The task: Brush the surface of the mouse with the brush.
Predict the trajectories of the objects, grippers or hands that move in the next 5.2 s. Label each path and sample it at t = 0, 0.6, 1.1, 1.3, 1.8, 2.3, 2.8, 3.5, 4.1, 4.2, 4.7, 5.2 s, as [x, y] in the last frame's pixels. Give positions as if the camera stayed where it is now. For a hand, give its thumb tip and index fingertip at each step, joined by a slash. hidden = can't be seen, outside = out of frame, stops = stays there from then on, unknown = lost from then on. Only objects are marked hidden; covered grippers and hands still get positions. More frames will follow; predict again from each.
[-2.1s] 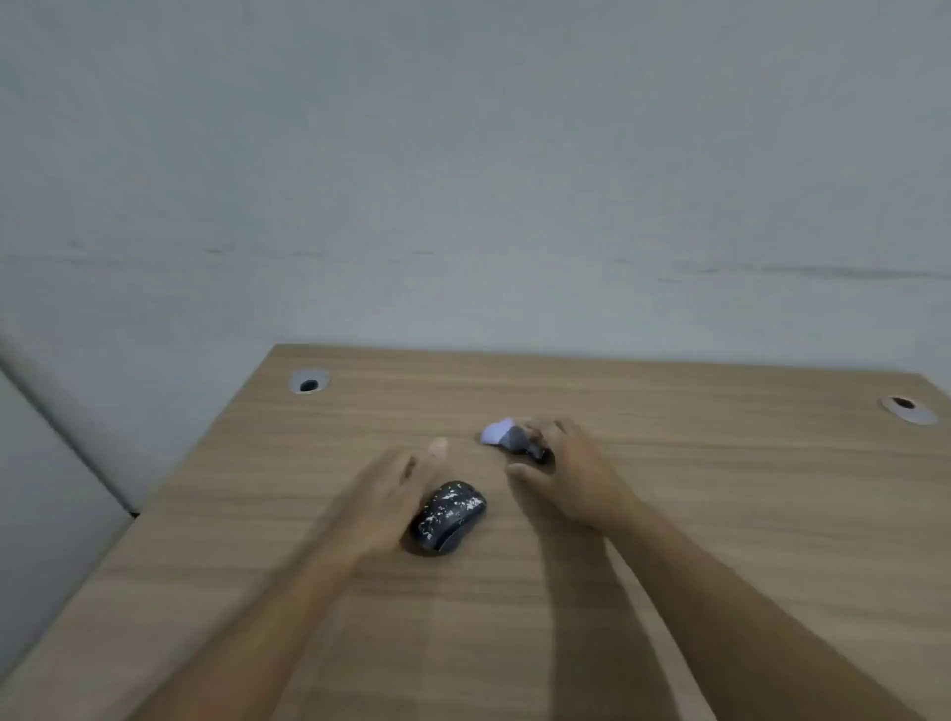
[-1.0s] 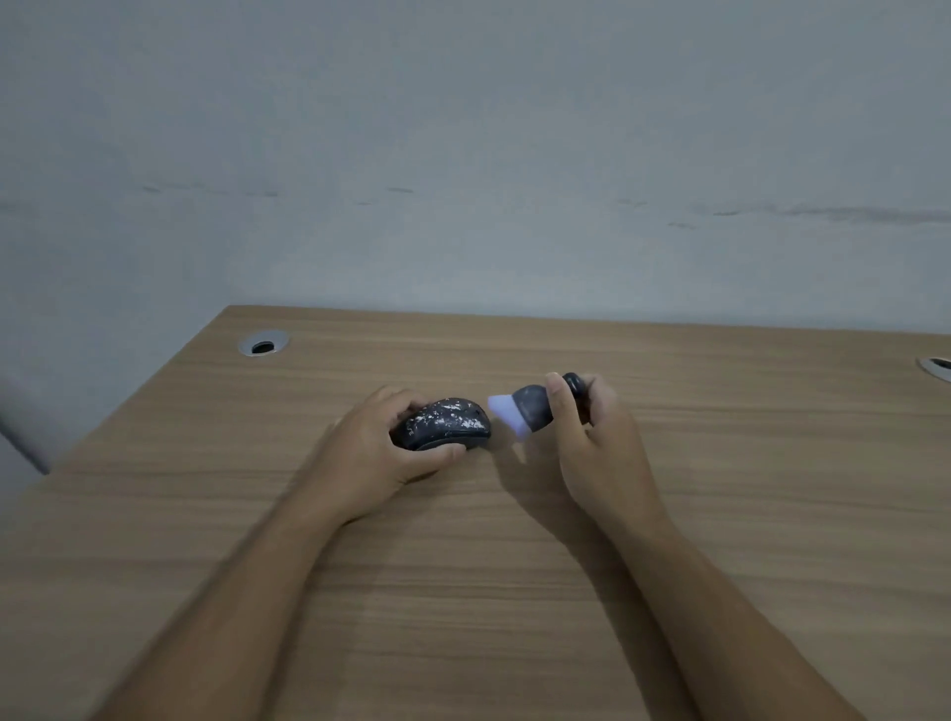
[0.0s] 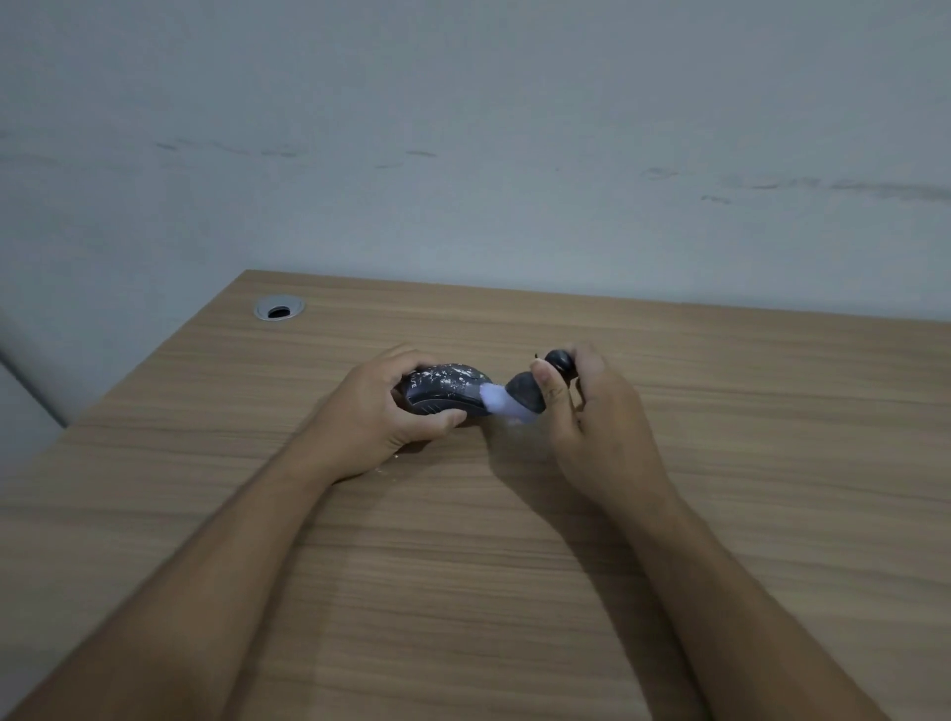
black computer mouse: [446, 391] [453, 390] [461, 396] [461, 402] [461, 395] [465, 402] [461, 400] stops
black brush with pale purple bristles: [530, 388] [551, 361] [544, 360] [546, 386] [551, 376] [552, 371] [548, 374] [516, 379] [525, 390] [545, 391] [546, 387] [521, 387]
left hand: [458, 417]/[456, 379] [462, 417]/[457, 380] [469, 424]/[467, 381] [468, 434]/[469, 387] [468, 429]/[467, 384] [471, 435]/[471, 390] [470, 432]/[468, 387] stops
right hand: [544, 367]/[545, 375] [574, 347]/[570, 351] [567, 344]/[567, 353] [562, 362]/[564, 368] [568, 355]/[569, 361] [566, 354]/[567, 360] [564, 355]/[568, 367] [537, 359]/[539, 375] [542, 366]/[547, 386] [557, 366]/[564, 386] [558, 362]/[563, 382] [532, 372]/[537, 381]

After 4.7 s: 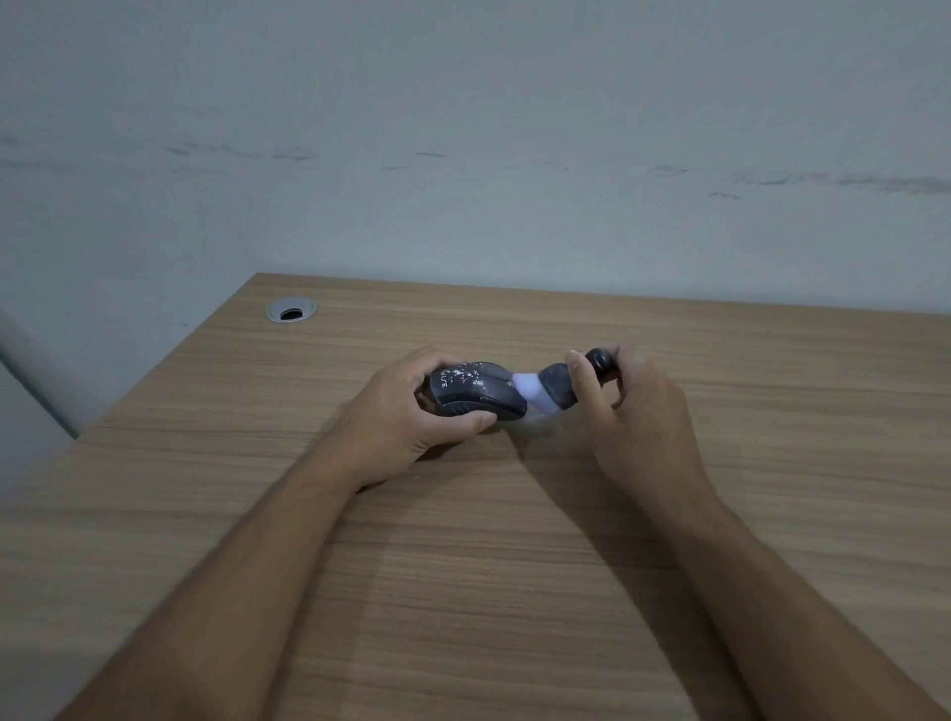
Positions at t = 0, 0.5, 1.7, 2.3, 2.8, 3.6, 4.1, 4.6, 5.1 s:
black brush with pale purple bristles: [565, 382] [541, 383] [542, 355] [531, 368] [529, 375] [555, 342] [533, 367] [521, 361] [499, 383]
left hand: [488, 420]/[479, 377] [484, 425]/[476, 384] [489, 426]/[488, 368] [481, 429]/[495, 365] [482, 423]/[487, 368] [495, 419]/[483, 364] [484, 420]/[480, 359] [491, 427]/[489, 373] [481, 418]/[490, 384]
right hand: [577, 357]/[582, 377] [552, 367]/[557, 376] [565, 341]/[570, 353] [553, 348]/[558, 363] [553, 357]/[555, 364] [574, 348]/[576, 336] [553, 373]/[553, 361] [536, 361]/[542, 350] [519, 378]/[523, 365]

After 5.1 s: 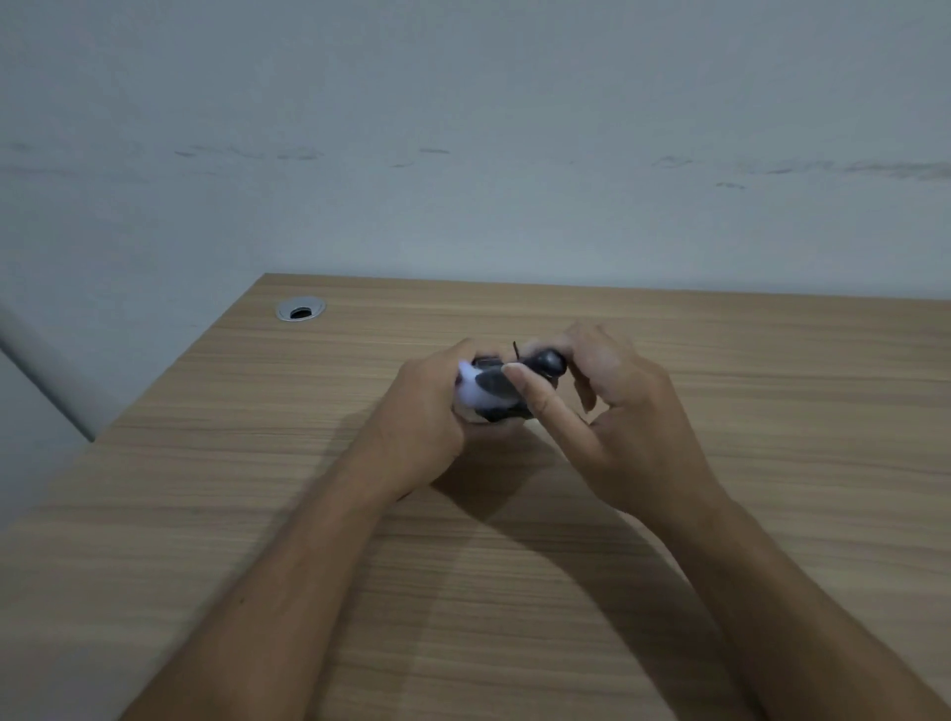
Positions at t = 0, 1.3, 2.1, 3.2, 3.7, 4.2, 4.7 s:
black computer mouse: [493, 391] [504, 367] [498, 366] [501, 362] [510, 363] [526, 365] [513, 363]
black brush with pale purple bristles: [510, 378] [539, 370] [538, 352] [564, 346] [558, 355] [606, 340] [579, 347]
left hand: [492, 413]/[499, 379] [484, 421]/[485, 387] [514, 384]/[505, 365] [505, 372]/[507, 346] [513, 391]/[511, 351] stops
right hand: [529, 372]/[534, 359] [551, 363]/[561, 357] [559, 346]/[562, 345] [576, 338]/[580, 343] [574, 337]/[580, 348] [613, 324]/[619, 339] [602, 331]/[602, 336]

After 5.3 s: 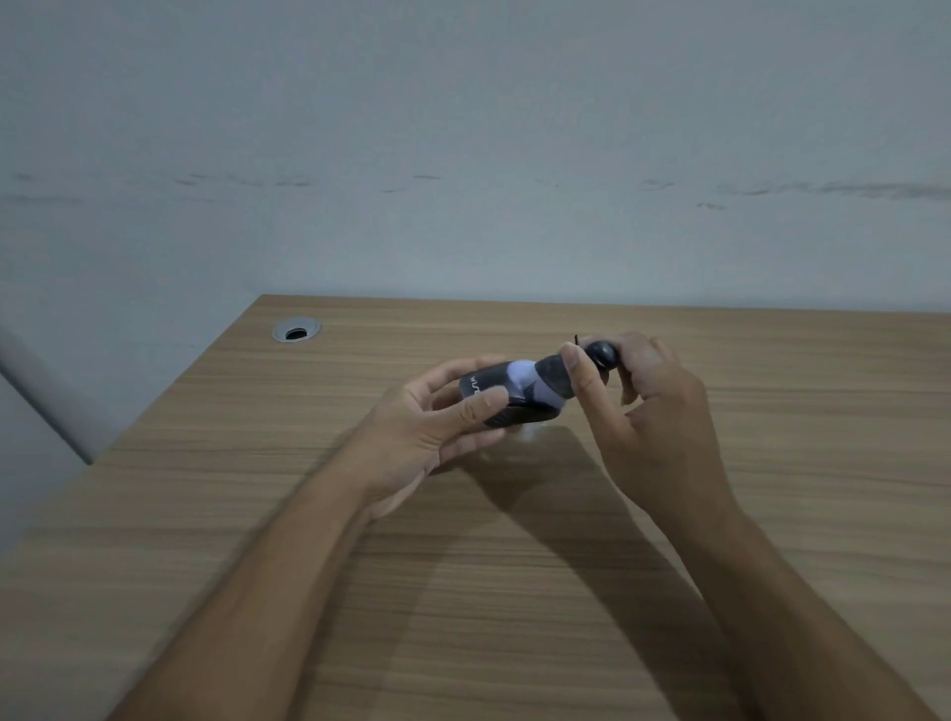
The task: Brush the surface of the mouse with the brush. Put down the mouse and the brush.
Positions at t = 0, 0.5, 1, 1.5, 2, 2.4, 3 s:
black computer mouse: [508, 394] [521, 401] [494, 403] [513, 410] [507, 400] [489, 380] [427, 397]
black brush with pale purple bristles: [563, 372] [568, 366] [508, 407] [536, 385] [528, 366] [552, 382] [519, 403]
left hand: [498, 397]/[507, 365] [525, 436]/[517, 371] [501, 449]/[518, 383] [518, 454]/[520, 392] [519, 440]/[508, 390] [490, 425]/[485, 367] [450, 421]/[408, 393]
right hand: [578, 355]/[581, 362] [580, 356]/[584, 359] [525, 389]/[532, 392] [550, 371]/[562, 381] [538, 358]/[547, 364] [570, 362]/[570, 372] [524, 416]/[522, 392]

